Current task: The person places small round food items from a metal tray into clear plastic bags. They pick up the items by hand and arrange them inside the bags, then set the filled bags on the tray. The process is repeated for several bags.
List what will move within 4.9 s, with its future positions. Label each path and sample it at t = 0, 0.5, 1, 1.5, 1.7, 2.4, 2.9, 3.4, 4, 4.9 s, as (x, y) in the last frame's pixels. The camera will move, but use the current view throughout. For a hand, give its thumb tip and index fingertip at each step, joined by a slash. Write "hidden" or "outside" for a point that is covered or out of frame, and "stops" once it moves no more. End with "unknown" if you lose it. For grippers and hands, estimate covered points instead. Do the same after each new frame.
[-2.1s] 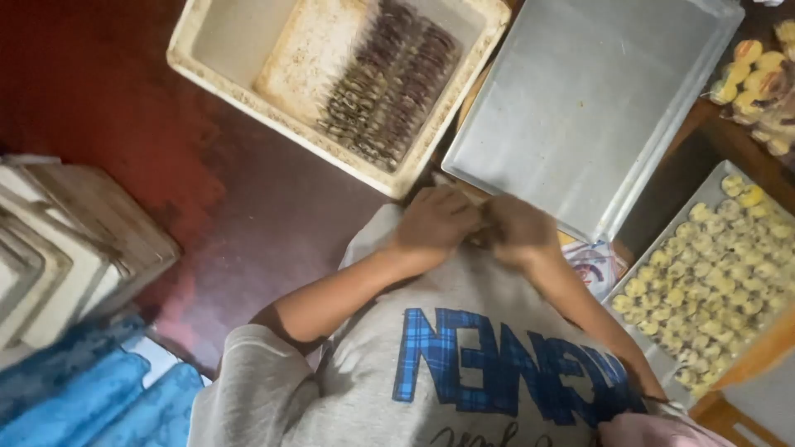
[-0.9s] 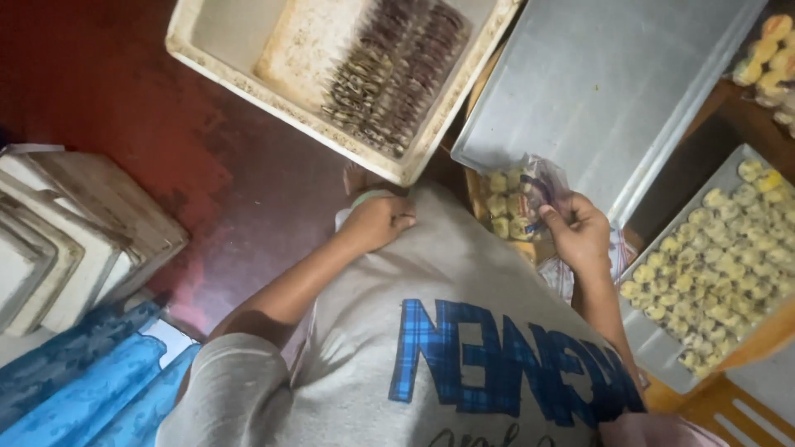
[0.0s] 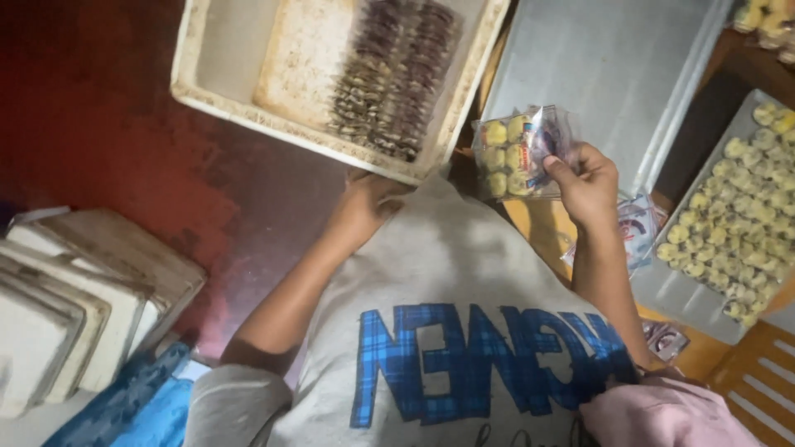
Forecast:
clear printed bag of yellow pastries: (522, 154) (456, 128) (385, 100) (305, 17) (319, 17) outside outside outside stops
left hand: (402, 200)/(404, 187) (444, 164)/(440, 163) (377, 99)/(377, 95) (296, 13)/(296, 24) (314, 9)/(315, 27) outside outside outside outside (408, 44)/(399, 31)
right hand: (552, 157)/(560, 163) (460, 178)/(465, 173) (494, 139)/(499, 114) (474, 173)/(477, 171) (462, 179)/(466, 174) (443, 168)/(443, 165) (435, 173)/(437, 168) (437, 186)/(440, 182) (446, 202)/(450, 194) (599, 226)/(638, 203)

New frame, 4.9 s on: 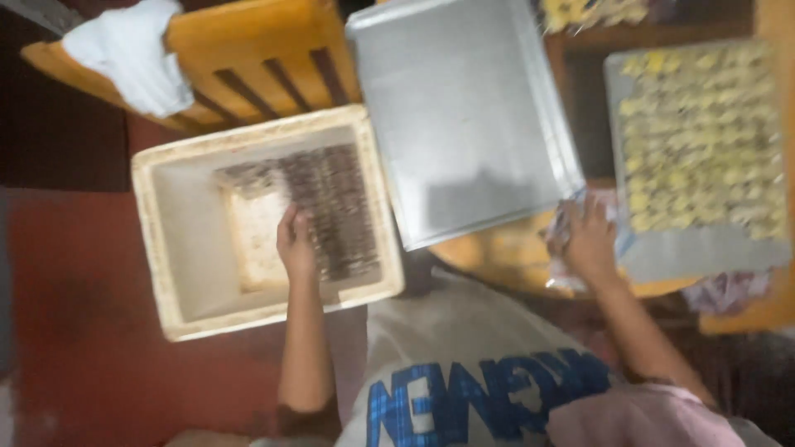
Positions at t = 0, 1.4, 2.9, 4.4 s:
left hand: (300, 215)/(292, 207) (584, 236)/(596, 214) (588, 212)/(590, 212) (575, 232)/(566, 224)
right hand: (552, 240)/(568, 203) (580, 241)/(584, 215) (616, 238)/(609, 229) (661, 249)/(660, 221)

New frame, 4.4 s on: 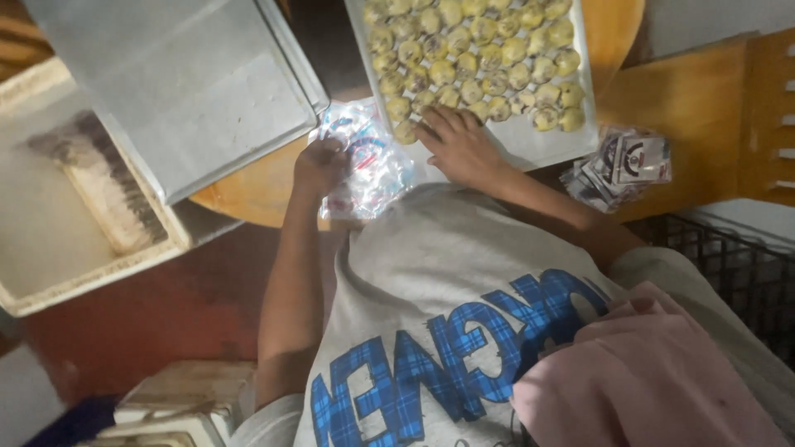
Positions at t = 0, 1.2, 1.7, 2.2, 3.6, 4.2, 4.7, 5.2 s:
clear plastic bag with printed logo: (370, 168) (380, 168) (379, 173) (377, 179) (379, 171) (376, 172) (345, 173) (351, 157)
round yellow pastry: (405, 130) (417, 141) (361, 139) (370, 160) hidden hidden hidden hidden
round yellow pastry: hidden hidden hidden hidden (423, 109) (381, 129) hidden hidden
left hand: (345, 154)/(341, 145) (355, 151)/(355, 149) (363, 160)/(359, 158) (352, 148)/(363, 149) (339, 152)/(355, 141) (334, 153)/(352, 140) (297, 156)/(330, 139) (345, 163)/(326, 120)
right hand: (430, 159)/(413, 128) (421, 157)/(411, 132) (363, 143)/(353, 128) (376, 156)/(372, 156) (425, 127)/(420, 117) (379, 129)/(378, 125) (381, 141)/(355, 98) (376, 181)/(358, 144)

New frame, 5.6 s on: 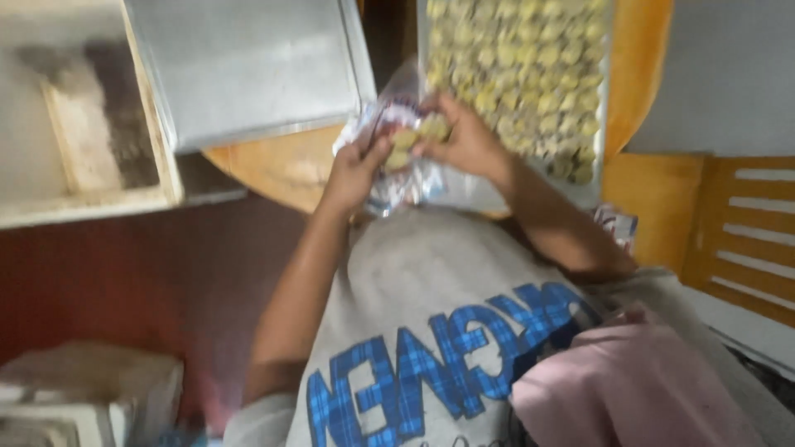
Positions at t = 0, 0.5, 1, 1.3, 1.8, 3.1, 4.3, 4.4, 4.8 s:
clear plastic bag with printed logo: (410, 128) (402, 132) (408, 143) (401, 164) (404, 171) (411, 175) (421, 179) stops
round yellow pastry: hidden hidden hidden (501, 145) (501, 145) (468, 127) hidden hidden hidden
round yellow pastry: hidden hidden hidden hidden hidden hidden (542, 155) (542, 155) (507, 151)
left hand: (398, 137)/(394, 122) (393, 132)/(391, 125) (405, 156)/(399, 145) (409, 180)/(388, 141) (393, 161)/(390, 160) (401, 164)/(400, 161) (397, 148)/(415, 150) (398, 147)/(417, 151) (396, 156)/(410, 155)
right hand: (412, 157)/(421, 112) (400, 144)/(392, 118) (416, 137)/(412, 135) (412, 166)/(412, 155) (407, 177)/(406, 167) (464, 143)/(475, 118) (539, 161)/(547, 147) (536, 176)/(555, 156) (504, 157)/(515, 149)

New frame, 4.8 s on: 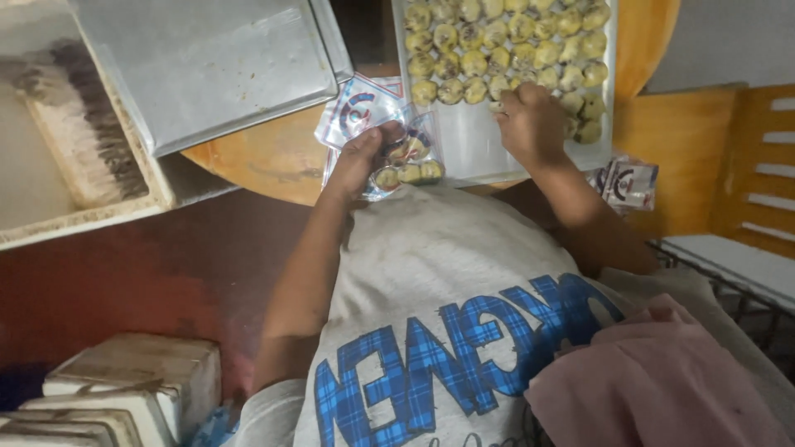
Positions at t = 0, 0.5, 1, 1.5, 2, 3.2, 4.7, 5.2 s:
clear plastic bag with printed logo: (409, 155) (410, 151) (414, 150) (411, 160) (400, 141) (397, 130) (362, 156) (286, 79)
round yellow pastry: (501, 109) (393, 111) (409, 116) hidden hidden hidden hidden hidden
left hand: (379, 131)/(395, 127) (391, 161)/(382, 118) (397, 163)/(386, 122) (403, 145)/(396, 134) (372, 129)/(374, 126) (372, 132)/(366, 118) (334, 165)/(343, 168) (251, 61)/(262, 55)
right hand: (499, 116)/(509, 106) (408, 101)/(390, 98) (416, 109)/(399, 108) (388, 140)/(384, 140) (403, 137)/(409, 74) (397, 141)/(397, 105) (386, 159)/(375, 142) (304, 37)/outside

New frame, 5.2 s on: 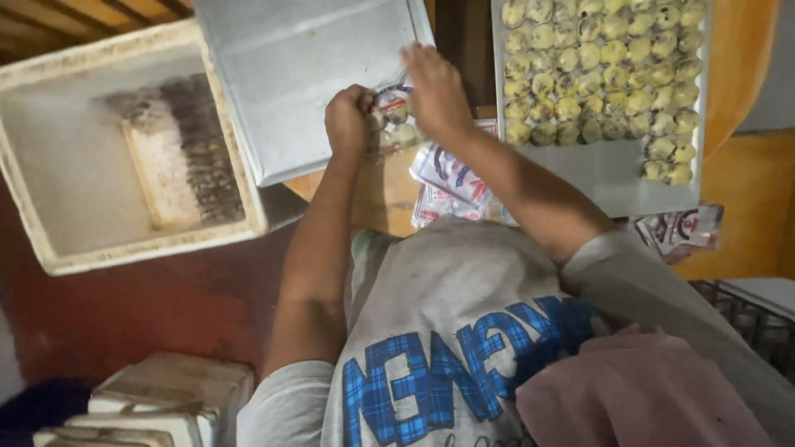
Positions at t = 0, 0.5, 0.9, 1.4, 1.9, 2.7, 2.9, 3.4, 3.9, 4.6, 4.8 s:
clear plastic bag with printed logo: (393, 120) (391, 104) stops
clear plastic bag with printed logo: (453, 196) (453, 196) (469, 188) (459, 191) (460, 194) (469, 198) (472, 200) (464, 199) (482, 192) (484, 192) (484, 199)
round yellow pastry: hidden hidden hidden (643, 163) (592, 174) (501, 161) (503, 169) (491, 176) (510, 170) (512, 169) hidden
round yellow pastry: (656, 170) (656, 170) (656, 170) (617, 183) (576, 199) hidden hidden hidden (577, 199) (507, 144) (475, 173)
round yellow pastry: (661, 148) (661, 148) (661, 148) (616, 163) (560, 183) (560, 183) (560, 183) (560, 183) (560, 183) (560, 183) hidden
left hand: (362, 104)/(373, 99) (416, 152)/(422, 133) (464, 164)/(459, 147) (456, 183)/(448, 163) (441, 179)/(441, 177) (478, 182)/(475, 154) (477, 179)/(470, 154) (457, 172)/(464, 169) (464, 173)/(475, 171) (469, 174)/(474, 168) (479, 180)/(473, 163)
right hand: (425, 86)/(402, 51) (465, 149)/(461, 103) (708, 157)/(744, 124) (615, 182)/(661, 144) (579, 186)/(585, 161) (499, 171)/(496, 148) (503, 181)/(500, 162) (507, 173)/(488, 155) (573, 210)/(587, 193) (513, 146)/(501, 139) (484, 175)/(478, 173)

